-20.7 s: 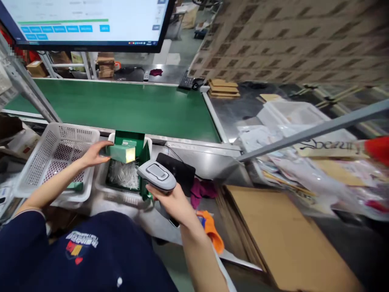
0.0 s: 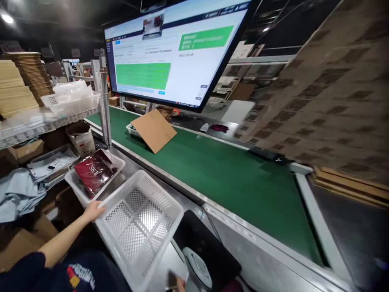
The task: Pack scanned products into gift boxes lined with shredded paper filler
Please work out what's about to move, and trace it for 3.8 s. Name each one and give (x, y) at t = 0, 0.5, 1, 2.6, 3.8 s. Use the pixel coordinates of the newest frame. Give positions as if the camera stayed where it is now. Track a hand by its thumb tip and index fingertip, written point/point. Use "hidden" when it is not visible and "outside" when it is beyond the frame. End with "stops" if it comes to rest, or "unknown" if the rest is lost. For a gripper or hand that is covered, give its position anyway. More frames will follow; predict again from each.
white plastic basket: (140, 225) (136, 213) stops
clear plastic bag with red item: (94, 172) (96, 172) (97, 175) (101, 160) (92, 158)
left hand: (103, 208)/(104, 210) (87, 167)/(84, 161) (111, 163)/(112, 160) (84, 144)/(84, 141) (94, 136)/(106, 134)

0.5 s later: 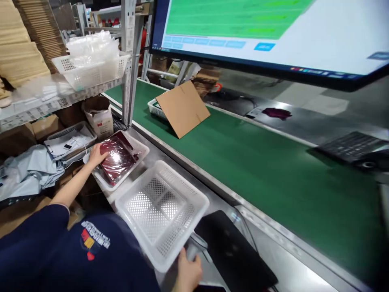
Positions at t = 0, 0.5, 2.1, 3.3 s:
clear plastic bag with red item: (117, 158) (117, 160) (132, 154) (125, 155)
left hand: (107, 153)/(103, 145) (133, 148)/(133, 145) (109, 132)/(108, 126) (128, 122)/(142, 118)

